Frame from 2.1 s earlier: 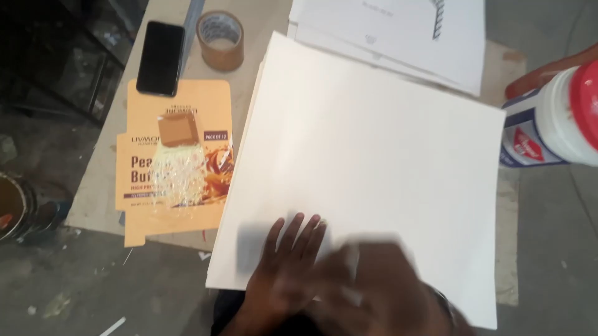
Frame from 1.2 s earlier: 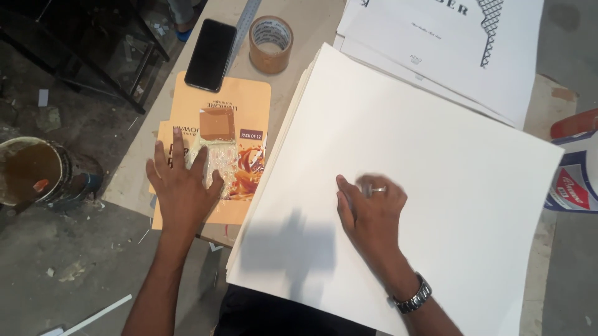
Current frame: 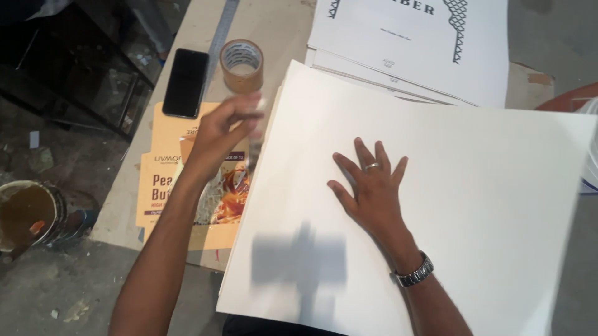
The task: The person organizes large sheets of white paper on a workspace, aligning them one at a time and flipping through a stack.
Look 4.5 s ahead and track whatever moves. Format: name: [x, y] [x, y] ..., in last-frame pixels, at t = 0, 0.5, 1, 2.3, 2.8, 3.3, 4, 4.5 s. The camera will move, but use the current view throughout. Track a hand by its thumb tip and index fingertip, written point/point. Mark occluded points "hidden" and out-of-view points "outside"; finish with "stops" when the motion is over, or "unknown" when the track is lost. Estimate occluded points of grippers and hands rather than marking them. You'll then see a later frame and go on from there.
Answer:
left hand: [251, 126]/[257, 103] [290, 75]/[296, 62] [281, 79]/[289, 73] [243, 194]/[256, 188] [220, 303]/[228, 299] [202, 298]/[225, 296] [231, 205]/[254, 185] [271, 79]/[294, 69]

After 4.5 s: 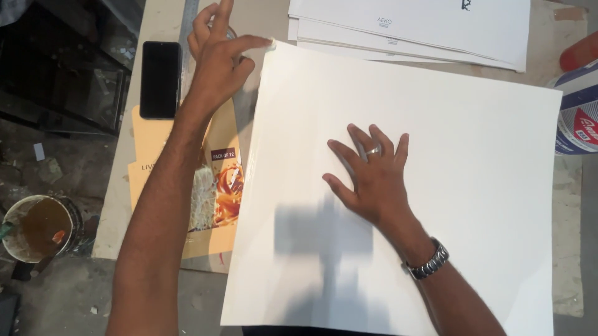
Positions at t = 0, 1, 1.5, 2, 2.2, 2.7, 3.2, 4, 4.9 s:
large white sheet printed on one side: [397, 194] [397, 194] [397, 194] [397, 194] [397, 194] [397, 194] [397, 194] [447, 93] outside
left hand: [242, 67]/[265, 50] [239, 161]/[253, 161] [229, 330]/[226, 329] outside/[307, 295] [301, 319]/[312, 278] [279, 272]/[286, 206] [257, 63]/[267, 46] [335, 306]/[333, 271] [341, 293]/[338, 256]
right hand: [327, 177]/[333, 144] [328, 179]/[334, 145] [332, 183]/[341, 149] [341, 234]/[343, 200] [342, 286]/[348, 234] [342, 331]/[339, 275] [346, 315]/[345, 267] [392, 94]/[380, 68] [376, 50]/[380, 45]

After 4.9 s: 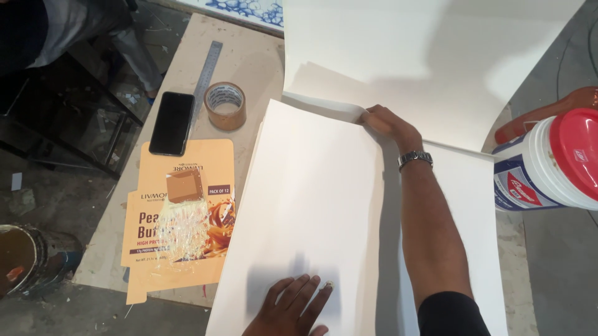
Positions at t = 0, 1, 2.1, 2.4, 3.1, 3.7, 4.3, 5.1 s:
large white sheet printed on one side: [420, 61] [401, 85] [404, 76] [399, 99] [409, 83] [418, 76] [380, 46] [383, 87]
left hand: [326, 325]/[325, 286] [327, 326]/[325, 288] [326, 319]/[324, 287] [327, 322]/[324, 287] [324, 317]/[324, 288] [322, 315]/[324, 289] [328, 324]/[327, 287] [309, 332]/[309, 292]
right hand: [362, 118]/[365, 115] [363, 122]/[361, 118] [358, 120]/[363, 122] [360, 116]/[364, 117] [358, 114]/[364, 113] [359, 112]/[366, 117] [352, 114]/[365, 110] [319, 217]/[328, 185]

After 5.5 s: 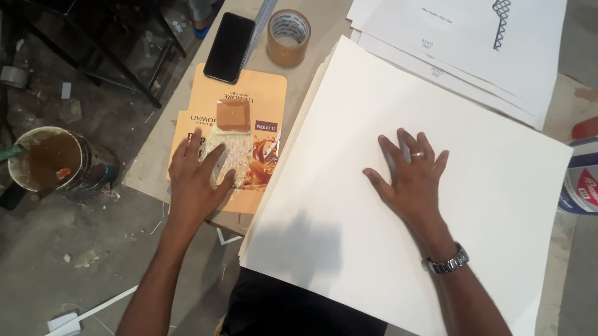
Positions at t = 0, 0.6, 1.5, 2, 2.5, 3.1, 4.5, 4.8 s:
left hand: [230, 171]/[219, 145] [232, 166]/[228, 149] [325, 70]/[333, 57] [334, 50]/[343, 41] [327, 45]/[338, 46] [323, 65]/[331, 64] [242, 245]/[261, 241] [232, 270]/[248, 254]
right hand: [365, 173]/[383, 140] [362, 167]/[383, 141] [365, 158]/[381, 123] [364, 160]/[380, 124] [364, 159]/[379, 124] [363, 160]/[379, 124] [369, 160]/[387, 126] [368, 159]/[386, 126]

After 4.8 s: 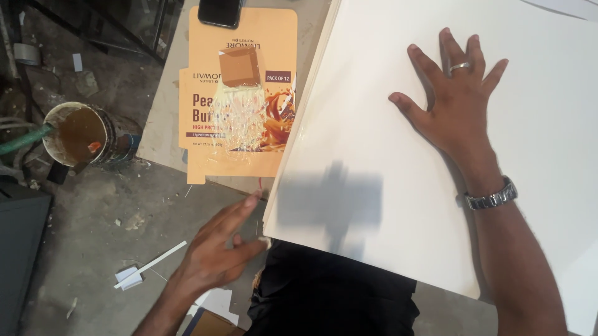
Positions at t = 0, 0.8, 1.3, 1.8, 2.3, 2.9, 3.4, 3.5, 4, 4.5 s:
large white sheet printed on one side: [444, 135] [444, 135] [444, 135] [444, 135] [444, 135] [444, 135] [444, 135] [444, 135] [472, 124] [521, 2]
left hand: [254, 237]/[268, 221] [274, 155]/[296, 142] outside [304, 14]/[331, 17] [270, 178]/[290, 182] [316, 275]/[310, 226] [402, 310]/[401, 221] [405, 311]/[394, 219] [409, 304]/[402, 222] [394, 276]/[404, 244]
right hand: [391, 102]/[411, 55] [389, 98]/[412, 51] [388, 103]/[408, 55] [387, 105]/[405, 58] [389, 104]/[406, 59] [397, 112]/[423, 71] [419, 255]/[435, 200] [410, 276]/[424, 210] [410, 265]/[420, 190] [457, 83]/[444, 46]

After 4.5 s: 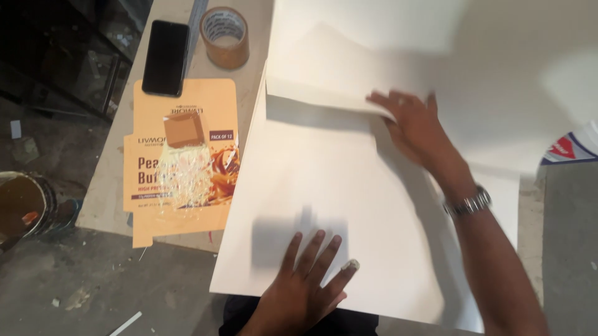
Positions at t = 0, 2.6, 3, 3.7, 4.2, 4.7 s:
large white sheet printed on one side: [420, 70] outside [410, 17] stops
right hand: [384, 127]/[371, 100] [368, 45]/[377, 40] [324, 149]/[324, 131] [324, 159]/[326, 128] [324, 157]/[326, 127] [313, 162]/[327, 126]

